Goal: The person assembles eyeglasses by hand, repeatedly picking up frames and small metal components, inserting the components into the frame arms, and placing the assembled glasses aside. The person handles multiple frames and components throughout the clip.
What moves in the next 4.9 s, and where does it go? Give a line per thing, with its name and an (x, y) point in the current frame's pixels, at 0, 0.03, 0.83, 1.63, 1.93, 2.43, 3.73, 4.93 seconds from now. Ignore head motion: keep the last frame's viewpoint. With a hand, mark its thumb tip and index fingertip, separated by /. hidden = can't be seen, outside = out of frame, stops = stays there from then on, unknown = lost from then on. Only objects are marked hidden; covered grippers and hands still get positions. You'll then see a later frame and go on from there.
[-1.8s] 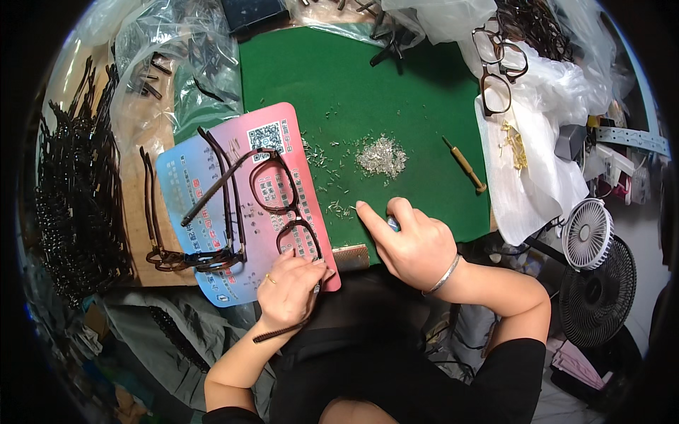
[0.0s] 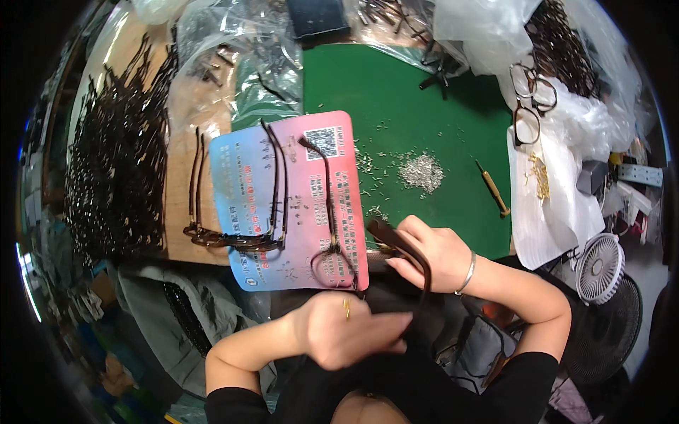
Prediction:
dark brown eyeglasses: (355, 278) (360, 301) (265, 238) stops
green-handled screwdriver: (390, 251) (394, 248) (419, 240) (536, 176) (532, 170) (436, 258) (422, 227) (449, 223)
dark brown temple arm: (271, 89) (271, 89) (271, 89) (288, 248) (311, 293) (387, 283) (357, 251) (353, 244)
left hand: (383, 339)/(385, 320) (379, 347)/(380, 331) (268, 156)/(265, 134) (306, 204)/(323, 189) (340, 262)/(352, 246) (389, 285)/(401, 270) (358, 253)/(367, 235) (358, 246)/(363, 231)
right hand: (396, 261)/(388, 236) (396, 261)/(389, 235) (413, 254)/(409, 228) (529, 182)/(536, 177) (527, 181)/(532, 178) (409, 268)/(410, 262) (412, 254)/(425, 202) (439, 233)/(428, 202)

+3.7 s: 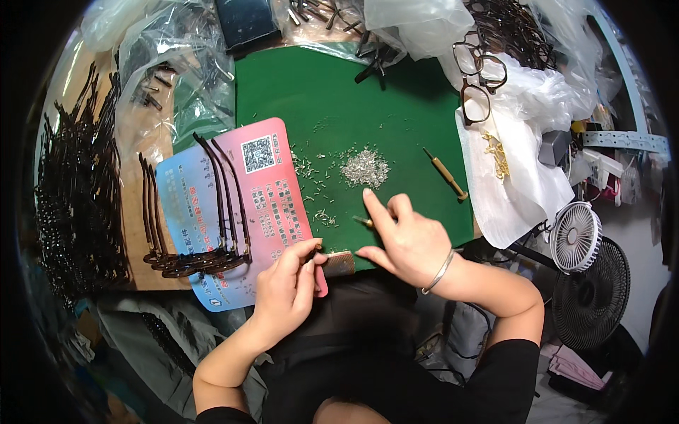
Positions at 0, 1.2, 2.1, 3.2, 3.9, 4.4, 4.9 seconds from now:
green-handled screwdriver: (371, 225) (399, 217) (333, 258) (363, 233) (368, 235) (496, 162) (498, 145)
dark brown temple arm: (309, 259) (304, 251) (314, 249) (334, 214) hidden hidden (321, 268)
dark brown temple arm: hidden hidden hidden hidden (353, 49) (333, 242) (331, 265)
left hand: (308, 262)/(314, 241) (308, 254)/(311, 238) (314, 253)/(312, 234) (324, 219)/(333, 202) (352, 61)/(338, 43) (331, 248)/(328, 246) (330, 271)/(337, 251)
right hand: (365, 253)/(370, 199) (391, 228)/(373, 199) (341, 270)/(324, 246) (364, 245)/(358, 216) (364, 249)/(359, 227) (488, 162)/(490, 166) (485, 146)/(492, 148)

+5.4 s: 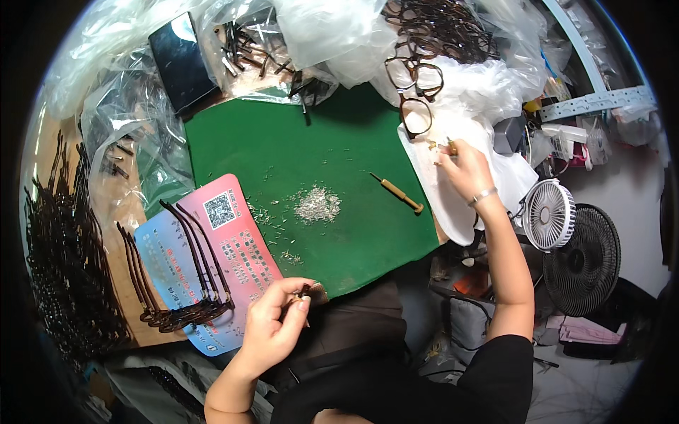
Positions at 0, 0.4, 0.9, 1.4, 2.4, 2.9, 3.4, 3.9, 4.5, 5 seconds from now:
green-handled screwdriver: (452, 149) (366, 255) (350, 280) (344, 273) (359, 243) (349, 244) (308, 286) (329, 302) (310, 279) (345, 270)
dark brown temple arm: (291, 303) (299, 317) (287, 326) (286, 318) (288, 285) (279, 286) (281, 284) hidden hidden (283, 307)
dark brown temple arm: (303, 299) (314, 302) (313, 304) (315, 308) (295, 275) (288, 276) (286, 275) (285, 283) (280, 322) (277, 359)
left hand: (303, 300)/(308, 283) (321, 305)/(329, 290) (310, 306)/(322, 293) (312, 312)/(323, 307) (288, 287)/(292, 265) (283, 288)/(285, 268) (284, 288)/(282, 267) (283, 284)/(281, 264) (268, 275)/(254, 245) (273, 324)/(269, 267)
right hand: (440, 156)/(445, 156) (342, 284)/(342, 274) (333, 297)/(331, 291) (325, 308)/(323, 298) (352, 256)/(333, 233) (354, 254)/(331, 233) (313, 295)/(294, 280) (303, 283)/(290, 280) (316, 294)/(303, 269) (383, 143)/(395, 132)

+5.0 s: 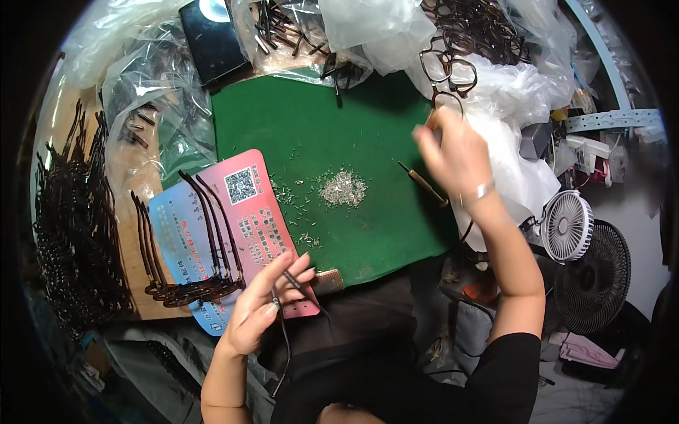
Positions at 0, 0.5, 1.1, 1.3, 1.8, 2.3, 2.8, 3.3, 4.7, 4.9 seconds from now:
green-handled screwdriver: (369, 258) (415, 249) (346, 303) (367, 277) (367, 259) (362, 251) (348, 255) (333, 259) (357, 244) (354, 244)
brown eyeglass front frame: (441, 87) (359, 222) (305, 303) (308, 302) (299, 311) (295, 309) (289, 312) (292, 312) (275, 259) (279, 258)
dark brown temple arm: (300, 290) (240, 229) (233, 271) (235, 279) (269, 316) (282, 328) (254, 294) (245, 289) (231, 224) (231, 224)
dark brown temple arm: (286, 344) (265, 280) (298, 313) (302, 312) (298, 321) (300, 313) (299, 320) (299, 325) (257, 341) (305, 342)
left hand: (287, 307)/(290, 248) (283, 254)/(288, 260) (276, 255)/(276, 249) (280, 257)/(279, 251) (291, 270)/(290, 265) (291, 277)/(293, 266) (281, 270)/(289, 256) (283, 270)/(290, 252) (272, 280)/(261, 254) (312, 322)/(309, 315)
right hand: (418, 134)/(431, 124) (396, 266)/(392, 256) (339, 318)/(328, 304) (356, 292)/(342, 270) (368, 273)/(356, 250) (358, 264)/(335, 242) (350, 269)/(324, 248) (328, 282)/(300, 264) (347, 260)/(329, 240) (350, 259)/(329, 238)

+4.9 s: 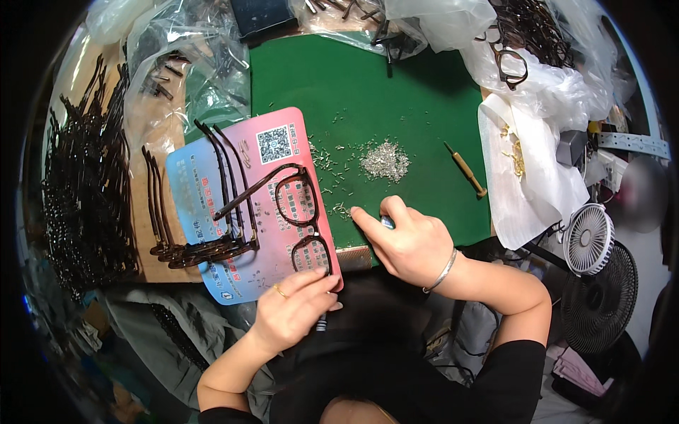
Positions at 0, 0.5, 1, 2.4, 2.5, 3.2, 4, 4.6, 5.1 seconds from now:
green-handled screwdriver: (386, 222) (387, 221) hidden (360, 249) (353, 253) (378, 238) (377, 234) (516, 155) (528, 166)
brown eyeglass front frame: (306, 228) (303, 215) (299, 211) (293, 215) (288, 225) (226, 264) (229, 256) stops
dark brown temple arm: (255, 188) (253, 161) (231, 150) (234, 110) (227, 112) (242, 182) (258, 173) stops
dark brown temple arm: (321, 321) (297, 330) (306, 331) (284, 326) (289, 318) (153, 200) (162, 198) (169, 196) (169, 196)
dark brown temple arm: hidden hidden hidden hidden hidden hidden (174, 68) (305, 260) (332, 275)
left hand: (332, 300)/(331, 293) (327, 279)/(323, 273) (321, 274)/(319, 269) (332, 280)/(324, 271) (338, 289)/(329, 276) (258, 258)/(245, 244) (167, 85)/(175, 68) (306, 263)/(316, 241) (335, 273)/(345, 250)
right hand: (380, 238)/(361, 212) (380, 237)/(354, 209) (380, 262)/(357, 239) (367, 267)/(351, 246) (371, 266)/(356, 242) (383, 253)/(373, 226) (377, 251)/(373, 227) (500, 158)/(505, 157) (506, 172)/(512, 174)

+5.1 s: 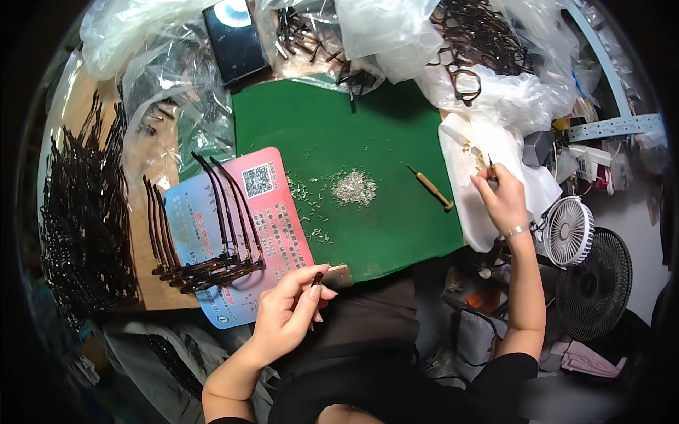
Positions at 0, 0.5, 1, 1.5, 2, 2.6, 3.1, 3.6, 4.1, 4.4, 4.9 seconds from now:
green-handled screwdriver: (492, 174) (368, 257) (369, 250) (363, 259) (389, 232) (390, 231) (388, 229) (329, 271) (335, 271) (356, 287) (333, 269)
dark brown temple arm: (315, 291) (343, 292) (344, 291) (333, 295) (313, 268) (312, 268) (308, 266) (316, 262) (314, 260) (312, 258) (308, 252)
left hand: (317, 290)/(325, 269) (342, 300)/(350, 282) (343, 297)/(354, 281) (332, 295)/(344, 272) (316, 270)/(319, 251) (312, 271)/(316, 254) (312, 269)/(314, 253) (315, 266)/(314, 250) (313, 265)/(312, 248) (311, 265)/(311, 248) (305, 258)/(305, 240)
right hand: (471, 184)/(478, 184) (345, 276)/(349, 268) (347, 279)/(343, 268) (347, 286)/(353, 247) (377, 244)/(366, 219) (381, 240)/(366, 216) (384, 241)/(366, 216) (342, 284)/(330, 264) (334, 273)/(321, 263) (330, 266)/(320, 265) (343, 279)/(331, 255)

